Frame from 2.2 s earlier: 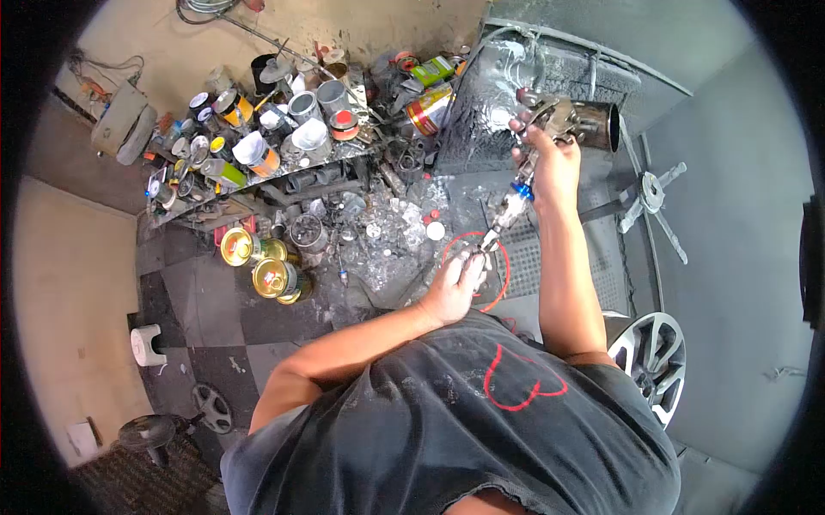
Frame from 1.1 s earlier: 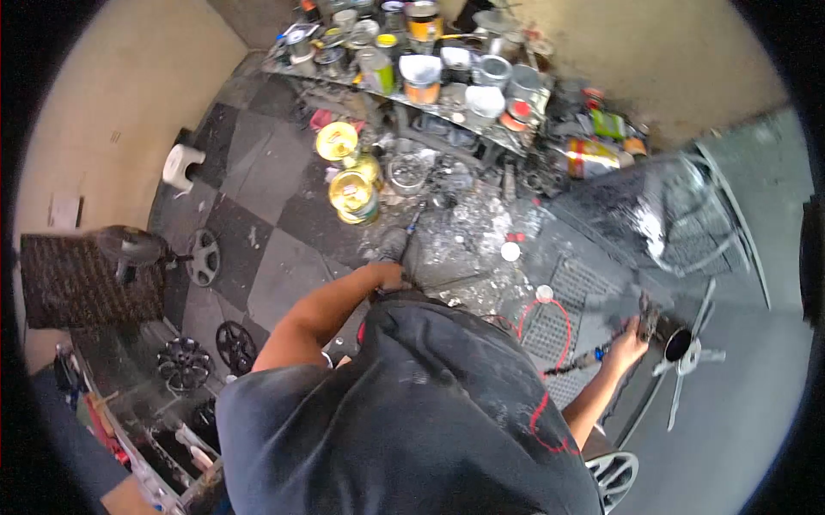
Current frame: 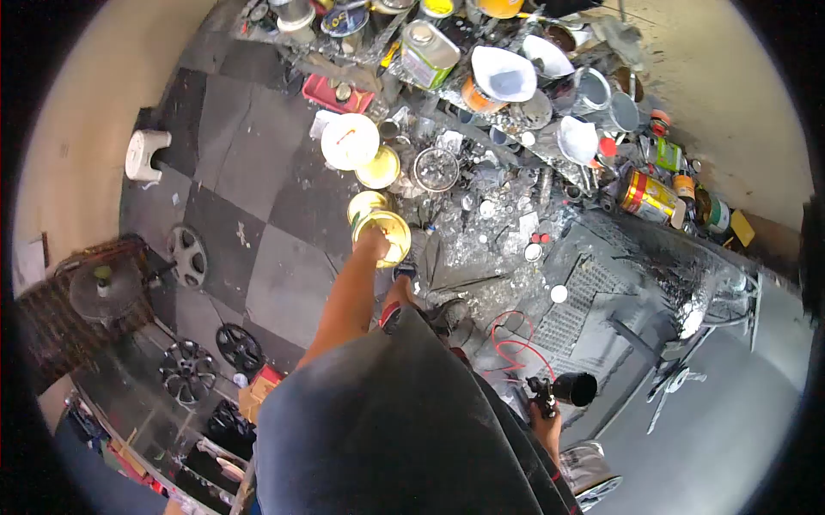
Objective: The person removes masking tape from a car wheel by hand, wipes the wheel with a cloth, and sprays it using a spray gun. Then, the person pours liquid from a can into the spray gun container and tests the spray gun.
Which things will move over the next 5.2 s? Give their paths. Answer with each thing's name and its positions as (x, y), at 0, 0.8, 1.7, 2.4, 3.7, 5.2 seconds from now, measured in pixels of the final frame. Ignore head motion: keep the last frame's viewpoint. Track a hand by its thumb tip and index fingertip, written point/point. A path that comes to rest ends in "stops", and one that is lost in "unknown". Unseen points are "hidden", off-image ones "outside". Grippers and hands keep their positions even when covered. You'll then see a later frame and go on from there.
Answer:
metal spray gun with cup: (552, 391) (524, 392) (543, 463) (540, 448) (580, 377) (684, 29)
green and white can with gold top: (383, 239) (647, 405) (684, 485) (685, 484) (352, 341) (425, 385)
red air hose: (522, 345) (603, 416) (600, 469) (604, 455) (594, 421) hidden
left hand: (383, 241)/(379, 233) (575, 422)/(580, 429) (596, 500)/(615, 510) (604, 500)/(623, 513) (351, 332)/(355, 336) (424, 376)/(416, 383)
right hand: (531, 406)/(536, 399) (513, 423)/(517, 396) (532, 479)/(527, 469) (529, 465)/(524, 455) (554, 401)/(563, 377) (686, 59)/(682, 58)

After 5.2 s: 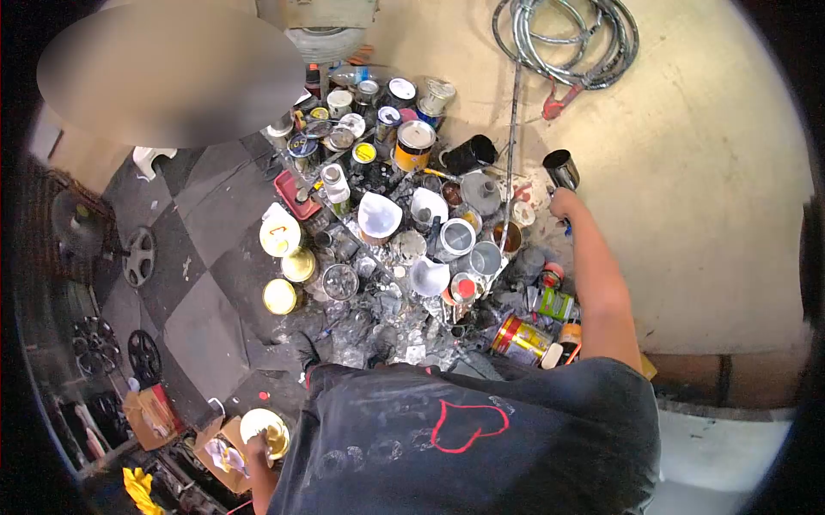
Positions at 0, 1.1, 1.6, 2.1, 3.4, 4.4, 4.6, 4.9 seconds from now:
metal spray gun with cup: (561, 178) (586, 279) (477, 507) outside (357, 510) (338, 487) (334, 482) (329, 474)
green and white can with gold top: (266, 434) (230, 384) (211, 299) (295, 370) outside outside outside outside
red air hose: hidden (471, 370) (371, 495) outside outside outside stops
left hand: (268, 428)/(262, 434) (245, 385)/(238, 382) (213, 316)/(213, 296) (287, 387)/(283, 372) outside outside outside outside
right hand: (554, 207)/(554, 207) (555, 289)/(564, 277) (458, 494)/(477, 496) outside outside/(334, 511) (325, 505)/(323, 494) (324, 500)/(322, 493) (320, 494)/(318, 483)

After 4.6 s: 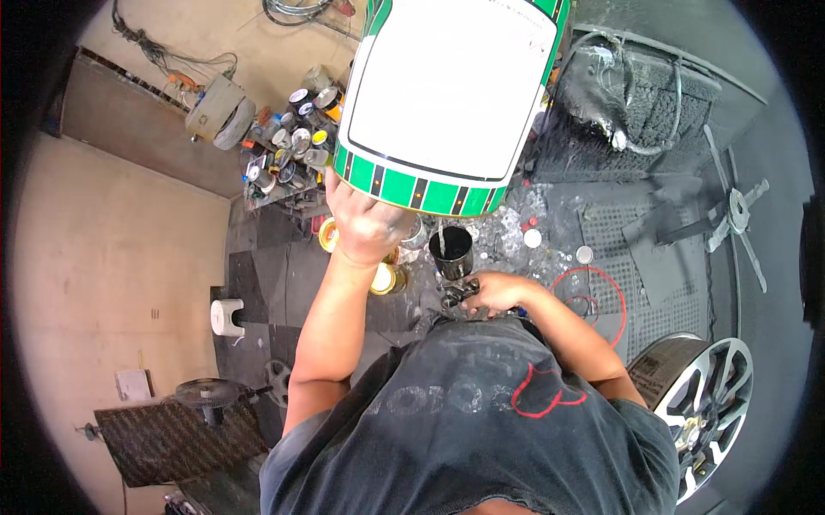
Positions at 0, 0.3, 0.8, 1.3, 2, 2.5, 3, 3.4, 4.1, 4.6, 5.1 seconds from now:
metal spray gun with cup: (455, 277) (452, 281) (460, 281) (492, 298) (480, 294) (446, 187) (454, 154) (494, 144) (482, 170) (483, 159) (608, 120)
green and white can with gold top: (447, 90) (432, 100) (412, 187) (370, 303) (358, 261) stops
red air hose: (603, 287) (603, 286) (563, 281) (559, 293) (466, 270) (464, 242) (547, 168) (593, 179) (533, 246) (560, 194) (574, 243)
left hand: (416, 191)/(419, 172) (404, 194)/(405, 176) (419, 229)/(403, 232) (384, 296)/(378, 299) (369, 270)/(363, 269) (351, 290)/(350, 290) (382, 315)/(379, 312) (404, 298)/(401, 295) (394, 313)/(393, 311) (380, 305)/(379, 304) (388, 290)/(388, 288)
right hand: (466, 308)/(463, 306) (464, 310)/(459, 307) (463, 310)/(462, 295) (484, 323)/(486, 309) (465, 313)/(481, 309) (434, 212)/(442, 196) (456, 176)/(447, 159) (494, 168)/(486, 148) (482, 197)/(476, 182) (481, 186)/(477, 163) (585, 136)/(588, 131)

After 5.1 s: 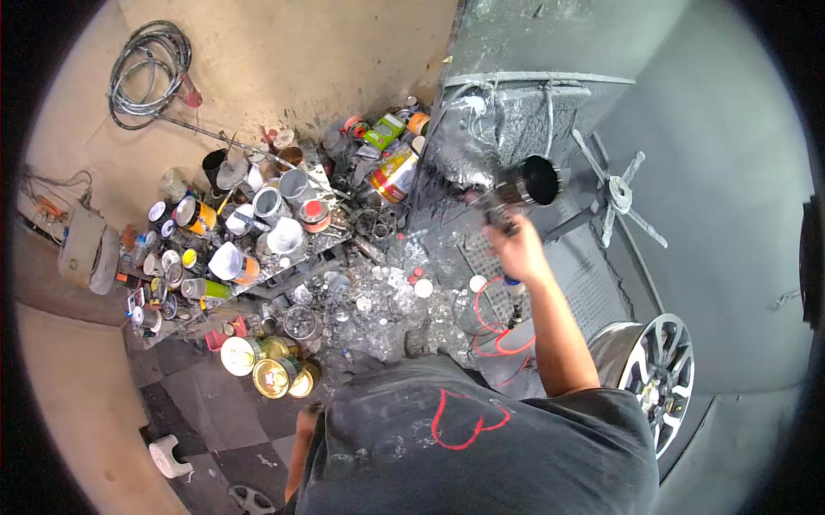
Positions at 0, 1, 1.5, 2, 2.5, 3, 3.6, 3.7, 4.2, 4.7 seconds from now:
metal spray gun with cup: (507, 202) (555, 133) (474, 205) (406, 242) (397, 252) (405, 254) (391, 256) (390, 254) (399, 244) (574, 176)
red air hose: (500, 337) (520, 289) (487, 297) (509, 268) (483, 273) (500, 263) (482, 262) (482, 256) (490, 259) (504, 311)
left hand: (321, 406)/(319, 403) (352, 412)/(348, 403) (353, 415)/(348, 413) (322, 417)/(317, 414) (337, 440)/(334, 434) (333, 436)/(333, 432) (334, 425)/(330, 422) (333, 425)/(330, 422) (339, 432)/(337, 426) (338, 420)/(336, 417)
right hand: (486, 228)/(486, 217) (534, 140)/(535, 146) (470, 232)/(462, 211) (409, 278)/(396, 256) (400, 283)/(387, 264) (411, 280)/(398, 262) (395, 282)/(389, 272) (393, 279)/(393, 274) (407, 268)/(397, 251) (555, 195)/(557, 200)

